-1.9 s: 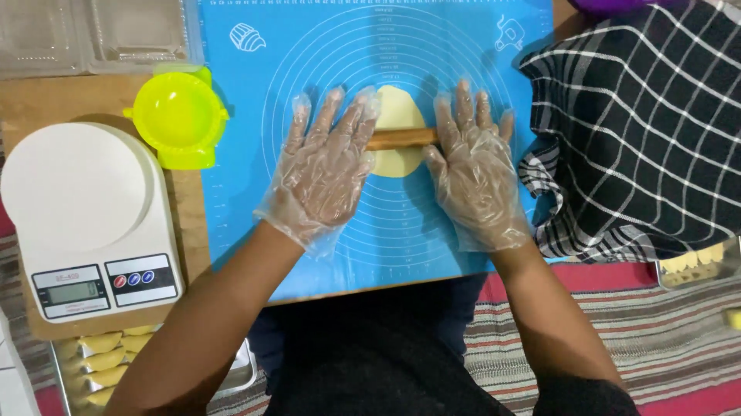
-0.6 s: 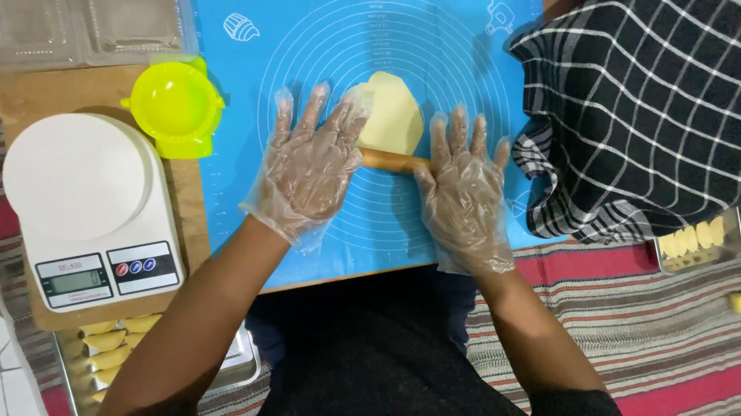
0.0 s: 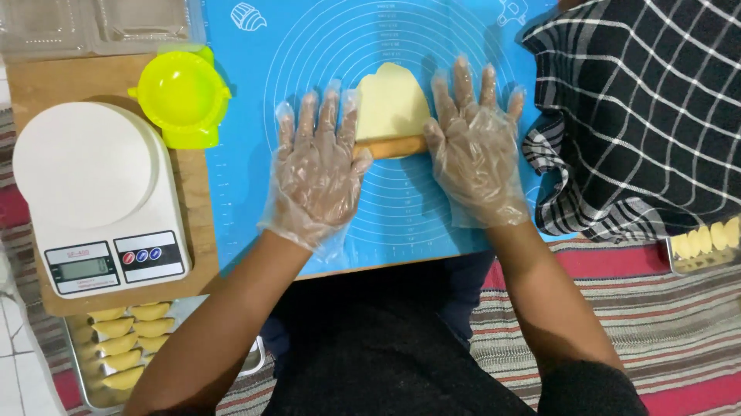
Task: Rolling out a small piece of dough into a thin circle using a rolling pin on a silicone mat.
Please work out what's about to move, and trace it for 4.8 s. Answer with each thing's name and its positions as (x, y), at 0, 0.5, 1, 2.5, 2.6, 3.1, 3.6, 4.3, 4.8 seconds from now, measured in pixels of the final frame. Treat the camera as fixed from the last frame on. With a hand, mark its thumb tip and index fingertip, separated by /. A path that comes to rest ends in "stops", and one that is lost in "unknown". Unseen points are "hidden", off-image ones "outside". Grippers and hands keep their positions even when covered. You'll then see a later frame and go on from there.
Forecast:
wooden rolling pin: (391, 147) (399, 169) (437, 186) (517, 126) (517, 126) (517, 126) (517, 126) (469, 102) (396, 104)
flat round piece of dough: (390, 110) (390, 110) (390, 110) (394, 121) (397, 124) (422, 127) (387, 120) stops
left hand: (372, 154)/(353, 96) (366, 193)/(359, 139) (387, 70)/(372, 42) (407, 82)/(401, 79) (408, 82)/(406, 84) (394, 77)/(400, 72) (327, 100)/(326, 91) (329, 136)/(321, 107) (362, 84)/(367, 34)
right hand: (430, 120)/(439, 72) (431, 173)/(433, 133) (486, 199)/(498, 181) (437, 127)/(452, 102) (428, 125)/(444, 96) (445, 101)/(457, 86) (439, 65)/(447, 40) (467, 122)/(475, 89) (425, 95)/(437, 60)

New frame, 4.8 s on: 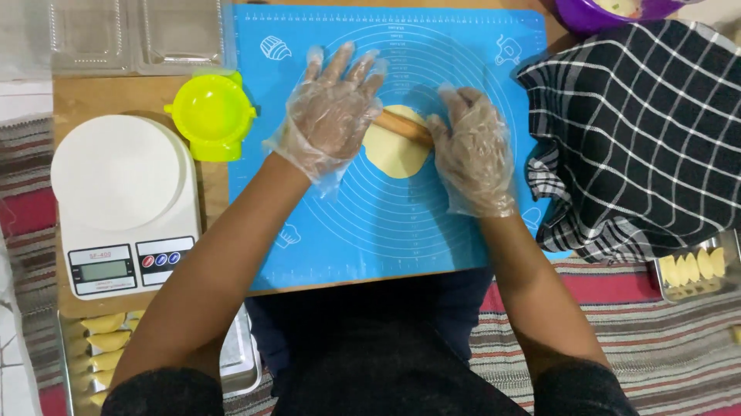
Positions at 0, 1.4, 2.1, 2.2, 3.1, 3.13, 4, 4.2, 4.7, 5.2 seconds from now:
wooden rolling pin: (405, 128) (415, 150) (398, 128) (397, 134) (405, 162) (405, 160) (402, 134) (405, 144) (409, 163) (404, 136)
left hand: (376, 109)/(382, 68) (352, 137)/(357, 121) (356, 106)/(347, 69) (356, 118)/(345, 79) (349, 168)/(349, 136) (348, 163)/(350, 133) (369, 115)/(365, 71) (373, 128)/(374, 82) (365, 154)/(381, 124) (376, 105)/(366, 63)
right hand: (432, 121)/(444, 92) (441, 166)/(450, 147) (432, 101)/(444, 66) (433, 109)/(441, 74) (449, 174)/(448, 150) (449, 173)/(449, 148) (441, 112)/(444, 76) (442, 134)/(450, 96) (437, 186)/(457, 140) (448, 120)/(463, 81)

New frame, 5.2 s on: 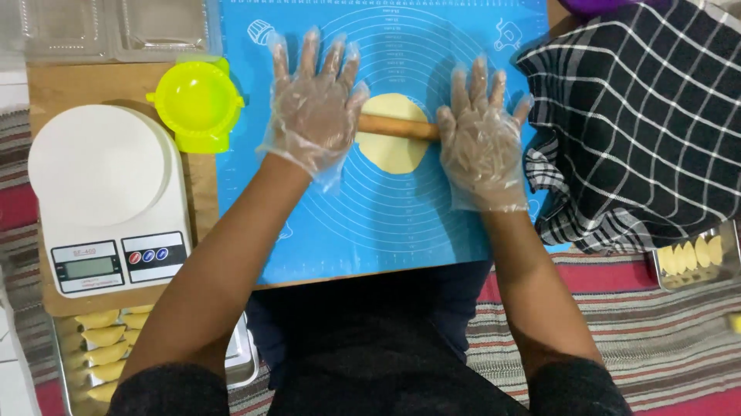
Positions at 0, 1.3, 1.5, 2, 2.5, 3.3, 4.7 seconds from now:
wooden rolling pin: (398, 127) (395, 113) (393, 105) (396, 131) (391, 102) (406, 154) (405, 156)
left hand: (368, 94)/(357, 49) (359, 63)/(343, 12) (362, 42)/outside (360, 94)/(345, 42) (356, 48)/outside (376, 148)/(383, 101) (368, 134)/(371, 86)
right hand: (443, 110)/(459, 69) (437, 78)/(457, 34) (436, 58)/(456, 14) (439, 112)/(453, 67) (426, 58)/(437, 12) (431, 172)/(452, 121) (435, 178)/(452, 133)

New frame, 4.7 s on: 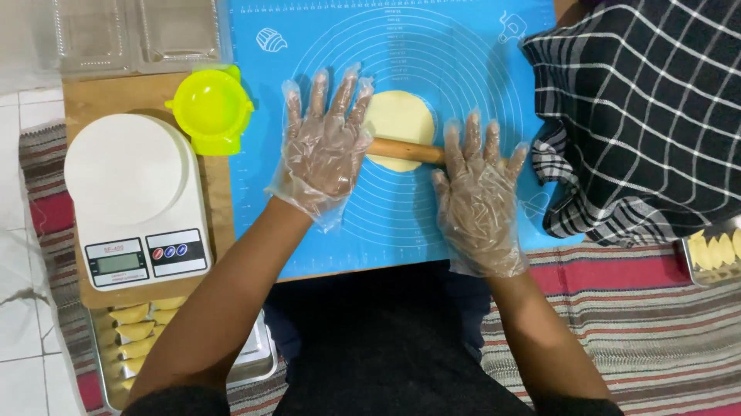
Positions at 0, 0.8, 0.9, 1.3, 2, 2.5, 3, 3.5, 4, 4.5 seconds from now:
wooden rolling pin: (405, 150) (405, 148) (405, 153) (406, 135) (425, 162) (408, 133) (432, 159) (429, 172) (415, 167) (440, 126)
left hand: (369, 131)/(370, 84) (365, 139)/(360, 91) (365, 149)/(359, 102) (376, 127)/(360, 78) (396, 203)/(392, 153) (391, 148)/(375, 96) (408, 204)/(409, 156) (388, 173)/(388, 156) (391, 142)/(389, 104) (436, 59)/(425, 9)
right hand: (436, 171)/(451, 125) (440, 158)/(451, 113) (441, 165)/(451, 120) (441, 104)/(450, 57) (456, 153)/(464, 108) (434, 93)/(428, 52) (461, 146)/(474, 101) (464, 184)/(478, 154) (433, 187)/(458, 145) (473, 91)/(499, 50)

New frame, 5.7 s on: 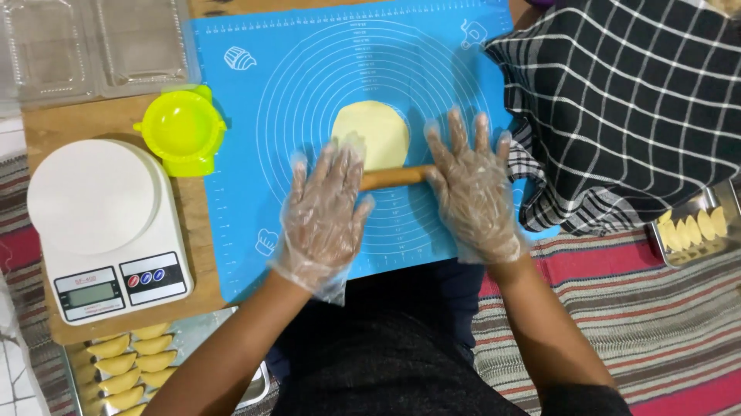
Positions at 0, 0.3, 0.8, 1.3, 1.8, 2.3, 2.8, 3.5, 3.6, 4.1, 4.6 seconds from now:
wooden rolling pin: (394, 177) (385, 144) (373, 111) (375, 125) (366, 100) (365, 100) (367, 105) (368, 105) (361, 107) (462, 74) (471, 73)
left hand: (375, 198)/(359, 151) (360, 122)/(332, 73) (333, 46)/(305, 3) (345, 79)/(311, 31) (319, 35)/outside (329, 49)/(303, 2) (341, 66)/(322, 12) (273, 45)/(245, 40) (263, 49)/(267, 55) (351, 107)/(340, 83) (353, 83)/(346, 88)
right hand: (426, 169)/(428, 125) (409, 98)/(417, 49) (393, 19)/outside (396, 72)/(415, 17) (378, 28)/outside (377, 41)/outside (388, 63)/(396, 11) (399, 108)/(396, 82) (401, 108)/(403, 84) (473, 109)/(490, 101) (496, 88)/(497, 80)

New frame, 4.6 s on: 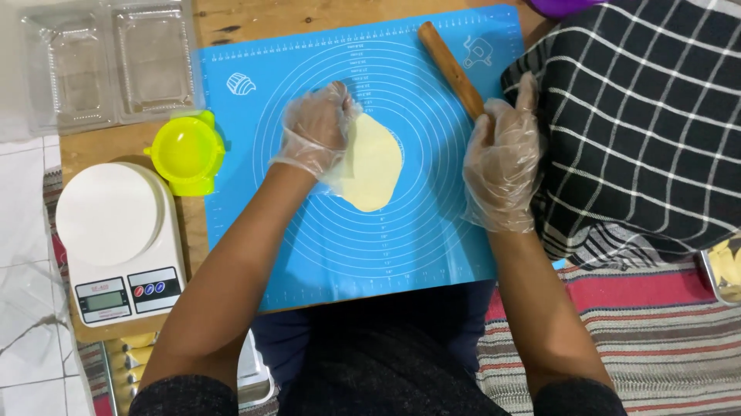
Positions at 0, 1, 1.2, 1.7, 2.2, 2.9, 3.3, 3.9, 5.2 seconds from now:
wooden rolling pin: (468, 95) (471, 107) (471, 107) (471, 107) (471, 107) (471, 107) (471, 107) (471, 107) (393, 132)
flat round piece of dough: (365, 162) (354, 179) (356, 168) (356, 179) (357, 159) (352, 159) (357, 158) (354, 158) (350, 159)
left hand: (346, 106)/(340, 111) (351, 136)/(359, 144) (350, 120)/(356, 124) (308, 155)/(317, 147) (315, 150)/(319, 142) (306, 150)/(301, 140) (336, 124)/(336, 101) (344, 127)/(376, 123) (308, 101)/(285, 41)
right hand: (486, 114)/(486, 107) (387, 177)/(404, 137) (375, 188)/(382, 161) (391, 169)/(404, 147) (394, 140)/(389, 124) (392, 139)/(386, 128) (372, 131)/(382, 127) (385, 134)/(384, 131) (404, 138)/(390, 118)

